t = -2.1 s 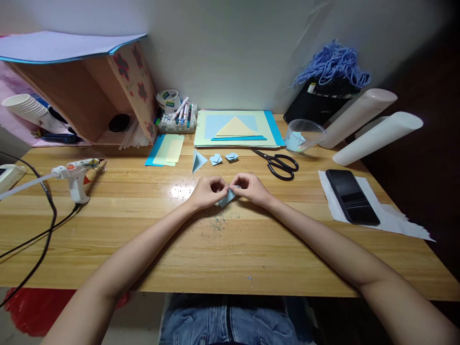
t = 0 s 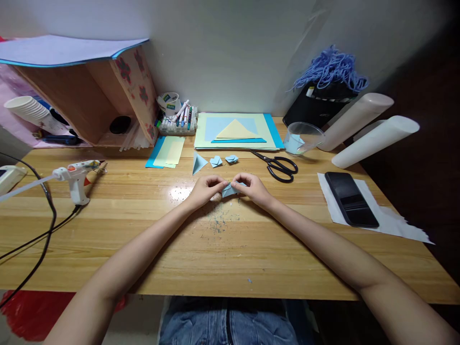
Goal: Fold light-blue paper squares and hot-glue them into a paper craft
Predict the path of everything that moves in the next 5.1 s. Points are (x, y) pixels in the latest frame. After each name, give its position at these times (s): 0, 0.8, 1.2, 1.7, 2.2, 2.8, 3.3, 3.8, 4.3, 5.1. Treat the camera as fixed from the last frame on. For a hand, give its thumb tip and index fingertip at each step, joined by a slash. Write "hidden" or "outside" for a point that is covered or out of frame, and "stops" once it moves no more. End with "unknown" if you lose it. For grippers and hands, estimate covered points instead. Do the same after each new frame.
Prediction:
folded light-blue paper piece: (229, 190) (230, 192) (231, 194) (230, 197) (229, 197) (229, 196) (229, 193) (232, 199) stops
left hand: (229, 183)/(227, 188) (230, 187)/(227, 189) (229, 190)/(227, 191) (228, 193)/(227, 195) (227, 193)/(227, 195) (228, 191)/(224, 193) (228, 189)/(224, 191) (227, 193)/(226, 195) stops

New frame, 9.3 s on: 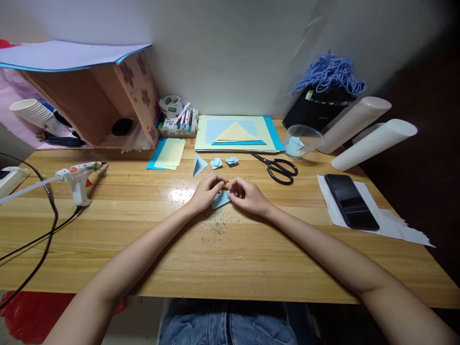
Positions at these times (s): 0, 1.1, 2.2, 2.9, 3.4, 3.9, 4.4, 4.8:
left hand: (224, 183)/(228, 183) (230, 188)/(228, 193) (227, 187)/(229, 180) (226, 187)/(229, 179) (227, 187)/(228, 178) (227, 186)/(225, 177) stops

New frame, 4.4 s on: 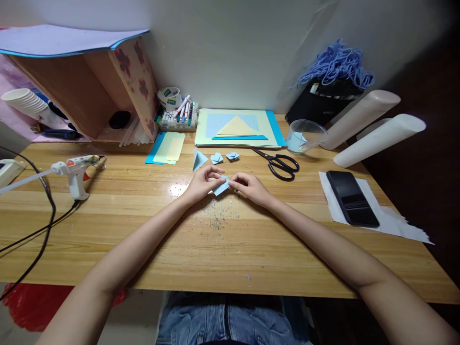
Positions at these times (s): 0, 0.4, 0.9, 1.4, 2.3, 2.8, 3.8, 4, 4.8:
folded light-blue paper piece: (222, 187) (222, 188) (223, 191) (224, 193) (226, 189) (230, 191) (228, 195) (227, 187) (231, 186)
left hand: (226, 181)/(222, 173) (228, 184)/(224, 175) (228, 186)/(224, 175) (231, 186)/(225, 175) (231, 185)/(228, 178) (230, 182)/(226, 185) (226, 188)/(222, 188) (224, 180)/(219, 183) (230, 184)/(225, 197)
right hand: (229, 183)/(231, 188) (229, 184)/(231, 189) (228, 185)/(231, 188) (229, 184)/(233, 187) (231, 183)/(234, 185) (232, 182)/(236, 184) (230, 186)/(235, 187) (233, 179)/(236, 182) (233, 178)/(233, 178)

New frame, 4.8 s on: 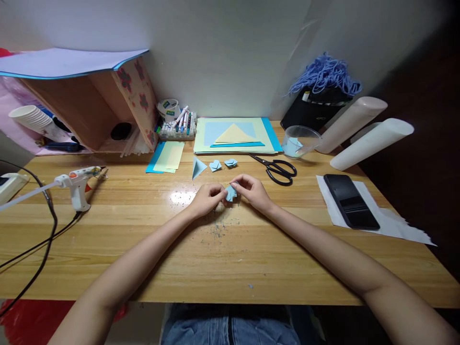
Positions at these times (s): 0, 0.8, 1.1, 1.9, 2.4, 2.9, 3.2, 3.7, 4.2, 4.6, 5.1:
left hand: (229, 191)/(225, 204) (229, 188)/(231, 195) (229, 188)/(231, 194) (229, 187)/(229, 197) (227, 187)/(225, 198) (227, 185)/(227, 190) (228, 188)/(225, 190) (227, 188)/(225, 188) (229, 190)/(226, 191) stops
right hand: (232, 185)/(232, 184) (237, 188)/(225, 180) (236, 188)/(223, 179) (236, 190)/(223, 184) (231, 187)/(233, 194) (233, 186)/(235, 192) (232, 189)/(234, 194) (232, 186)/(233, 188) (230, 187)/(233, 191) stops

